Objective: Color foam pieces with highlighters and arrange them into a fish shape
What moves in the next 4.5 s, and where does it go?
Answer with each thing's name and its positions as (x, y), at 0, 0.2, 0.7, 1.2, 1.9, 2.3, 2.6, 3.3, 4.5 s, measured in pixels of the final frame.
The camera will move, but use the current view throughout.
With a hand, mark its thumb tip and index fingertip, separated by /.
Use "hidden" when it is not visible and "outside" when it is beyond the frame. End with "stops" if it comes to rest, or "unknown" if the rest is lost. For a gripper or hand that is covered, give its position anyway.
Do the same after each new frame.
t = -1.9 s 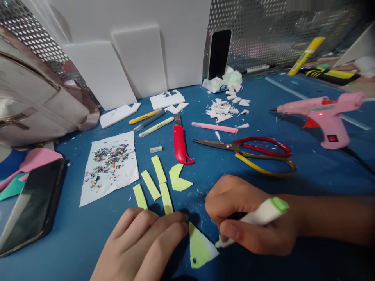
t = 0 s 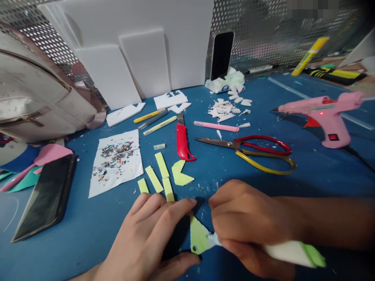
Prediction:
white highlighter with green end: (268, 249) (265, 239) (264, 246) (252, 231) (255, 232) (242, 217) (236, 216) (237, 216) (230, 208)
left hand: (201, 254)/(193, 203) (201, 255)/(193, 205) (202, 253)/(194, 205) (203, 255)/(194, 205) (203, 255)/(194, 203) (203, 256)/(193, 206) (203, 254)/(193, 205) (203, 254)/(193, 206) (200, 256)/(186, 186)
right hand: (225, 234)/(252, 244) (222, 231)/(252, 241) (219, 231)/(249, 243) (211, 224)/(238, 232) (220, 238)/(245, 236) (210, 227)/(238, 227) (206, 232)/(231, 227) (207, 238)/(229, 228) (201, 221)/(223, 219)

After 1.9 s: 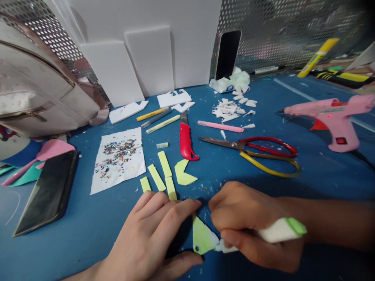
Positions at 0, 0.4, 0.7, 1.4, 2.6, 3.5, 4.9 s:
white highlighter with green end: (264, 236) (250, 220) (243, 219) (244, 219) (236, 211) (243, 209) (243, 205)
green triangular foam fish head: (203, 237) (203, 238) (203, 239) (204, 238) (205, 234) (205, 227) (203, 226)
left hand: (207, 257)/(199, 204) (207, 258)/(198, 207) (208, 256)/(197, 206) (207, 255)/(197, 206) (205, 258)/(191, 186) (199, 245)/(191, 183) (196, 241)/(189, 185)
right hand: (226, 240)/(253, 240) (216, 229)/(245, 230) (211, 234)/(237, 229) (213, 240)/(235, 230) (206, 222)/(228, 221) (209, 220)/(231, 217) (208, 210)/(235, 217)

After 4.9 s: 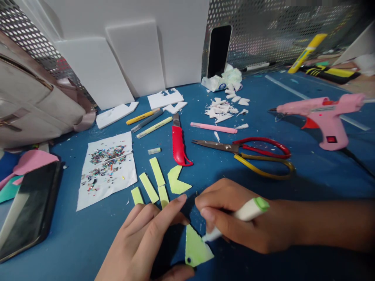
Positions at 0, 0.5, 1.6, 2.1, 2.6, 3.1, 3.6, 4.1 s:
white highlighter with green end: (238, 219) (243, 224) (242, 225) (239, 229) (235, 233) (231, 234) (226, 235) (228, 224)
right hand: (202, 226)/(230, 232) (204, 226)/(232, 233) (206, 234)/(233, 237) (202, 237)/(229, 235) (201, 253)/(220, 242) (199, 267)/(211, 252) outside/(204, 255) (199, 242)/(217, 237)

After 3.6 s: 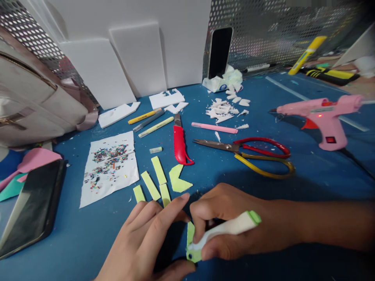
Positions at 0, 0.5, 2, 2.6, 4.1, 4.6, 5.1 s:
white highlighter with green end: (226, 231) (228, 220) (236, 214) (236, 213) (239, 219) (232, 219) (230, 213)
right hand: (203, 279)/(205, 251) (200, 237)/(218, 234) (198, 209)/(224, 225) (198, 206)/(226, 221) (202, 221)/(231, 232) (198, 218)/(220, 225) (196, 210)/(216, 220)

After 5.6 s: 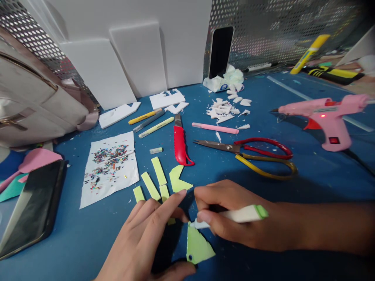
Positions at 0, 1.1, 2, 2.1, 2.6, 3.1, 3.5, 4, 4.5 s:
white highlighter with green end: (231, 217) (232, 233) (235, 213) stops
right hand: (197, 221)/(216, 224) (201, 243)/(220, 240) (201, 203)/(218, 222) (201, 203)/(218, 223) (202, 206)/(218, 225) (201, 205)/(216, 223) (200, 205)/(213, 222) (201, 209)/(222, 223) (202, 214)/(227, 227)

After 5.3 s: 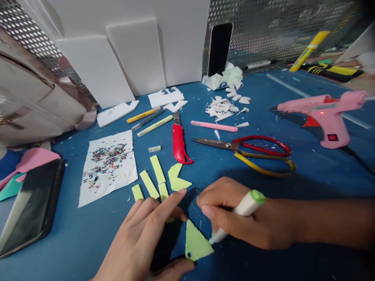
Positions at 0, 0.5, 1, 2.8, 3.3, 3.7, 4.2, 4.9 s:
white highlighter with green end: (238, 216) (237, 221) (237, 224) (230, 174) (240, 173) hidden hidden (224, 189)
green triangular foam fish head: (196, 243) (196, 243) (196, 244) (113, 235) stops
small clear highlighter cap: (155, 148) (155, 148) (155, 148) hidden (144, 151) (150, 194) (166, 246) (161, 192)
left hand: (192, 251)/(183, 194) (192, 251)/(183, 193) (194, 253)/(183, 194) (162, 149)/(162, 138) (156, 150)/(157, 138) (151, 182)/(156, 165) (179, 235)/(170, 217) (160, 175)/(153, 161)
right hand: (202, 212)/(231, 227) (203, 226)/(231, 230) (203, 231)/(233, 240) (198, 163)/(209, 179) (208, 162)/(213, 176) unknown

